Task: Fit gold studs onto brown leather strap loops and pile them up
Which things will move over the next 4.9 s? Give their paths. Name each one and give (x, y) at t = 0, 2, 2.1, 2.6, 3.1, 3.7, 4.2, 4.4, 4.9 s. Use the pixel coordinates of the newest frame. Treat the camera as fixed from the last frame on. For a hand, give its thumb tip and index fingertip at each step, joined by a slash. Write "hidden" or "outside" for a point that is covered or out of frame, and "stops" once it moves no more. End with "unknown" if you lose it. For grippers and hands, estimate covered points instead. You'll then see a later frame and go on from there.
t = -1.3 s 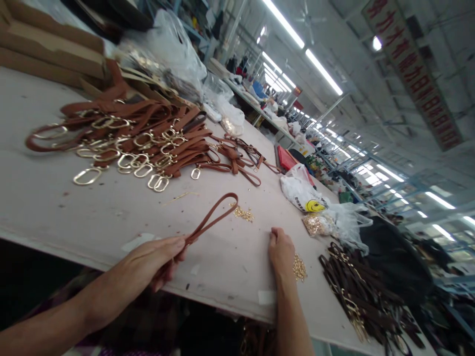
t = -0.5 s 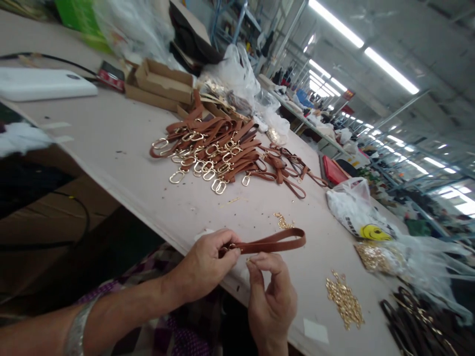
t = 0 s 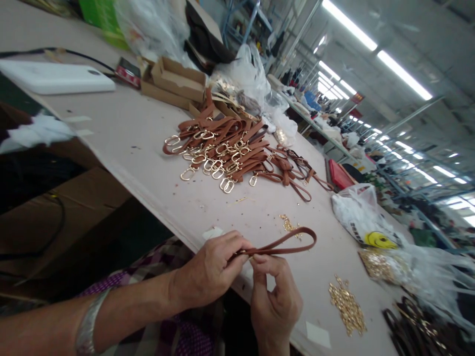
brown leather strap loop with gold clasp: hidden hidden hidden hidden (245, 174) (262, 202) (260, 232) (262, 238) (274, 247)

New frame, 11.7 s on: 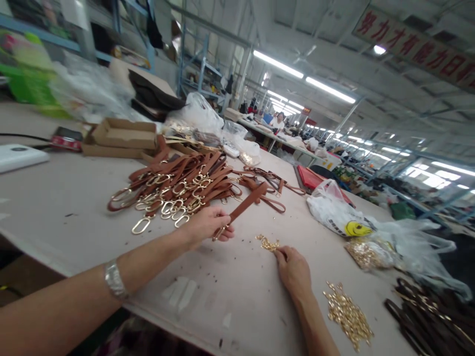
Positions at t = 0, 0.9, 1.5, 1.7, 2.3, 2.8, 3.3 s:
brown leather strap loop with gold clasp: (242, 207) (241, 264) (238, 279) (238, 298) (255, 307) (262, 294) (259, 294)
small gold stud: hidden (246, 296) (234, 318) (225, 326) hidden hidden hidden
left hand: (233, 218)/(229, 224) (225, 292)/(232, 266) (221, 296)/(223, 329) (225, 310)/(220, 345) (233, 326)/(243, 320) (239, 316)/(244, 302) (240, 318)/(237, 319)
right hand: (278, 251)/(275, 253) (247, 300)/(247, 295) (234, 323)/(233, 322) (228, 329)/(224, 331) (235, 334)/(242, 338) (316, 299)/(313, 293) (328, 292)/(323, 288)

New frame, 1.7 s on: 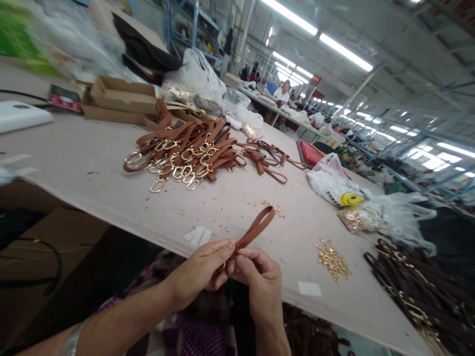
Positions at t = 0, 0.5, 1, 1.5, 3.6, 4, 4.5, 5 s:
brown leather strap loop with gold clasp: (246, 237) (259, 245) (265, 239) (263, 237) hidden hidden hidden hidden
brown leather strap loop with gold clasp: hidden hidden hidden hidden hidden (219, 158) (214, 162) (220, 176)
left hand: (237, 244)/(234, 266) (243, 255)/(250, 256) (247, 250)/(250, 245) (249, 251)/(246, 253) unknown
right hand: (240, 255)/(236, 258) (245, 260)/(250, 263) (308, 245)/(305, 242) (317, 243)/(314, 241) unknown

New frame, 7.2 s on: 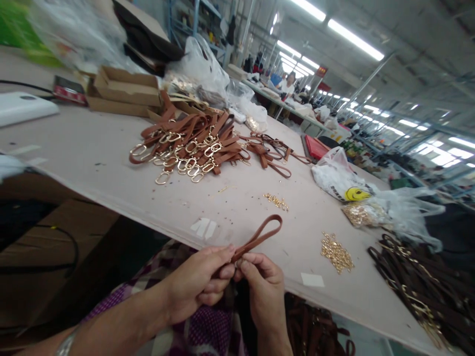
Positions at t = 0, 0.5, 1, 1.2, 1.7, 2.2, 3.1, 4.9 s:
brown leather strap loop with gold clasp: (251, 244) (253, 243) (269, 248) (262, 232) (266, 235) (265, 239) (257, 248) hidden
small gold stud: hidden hidden hidden hidden (321, 244) (267, 249) (247, 254) hidden
right hand: (242, 261)/(239, 262) (243, 264)/(240, 266) (249, 266)/(256, 260) (291, 254)/(294, 248) (325, 251)/(317, 246) (273, 254)/(271, 253) (256, 262)/(247, 258) unknown

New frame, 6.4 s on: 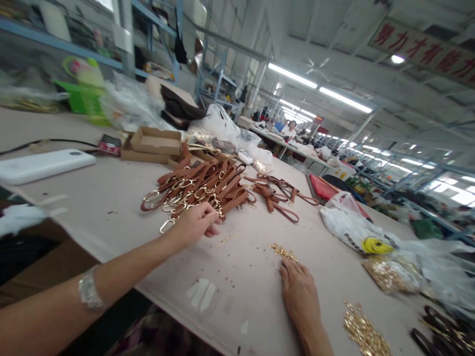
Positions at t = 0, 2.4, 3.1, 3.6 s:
brown leather strap loop with gold clasp: (230, 201) hidden outside outside
right hand: (284, 270)/(281, 262) outside outside outside

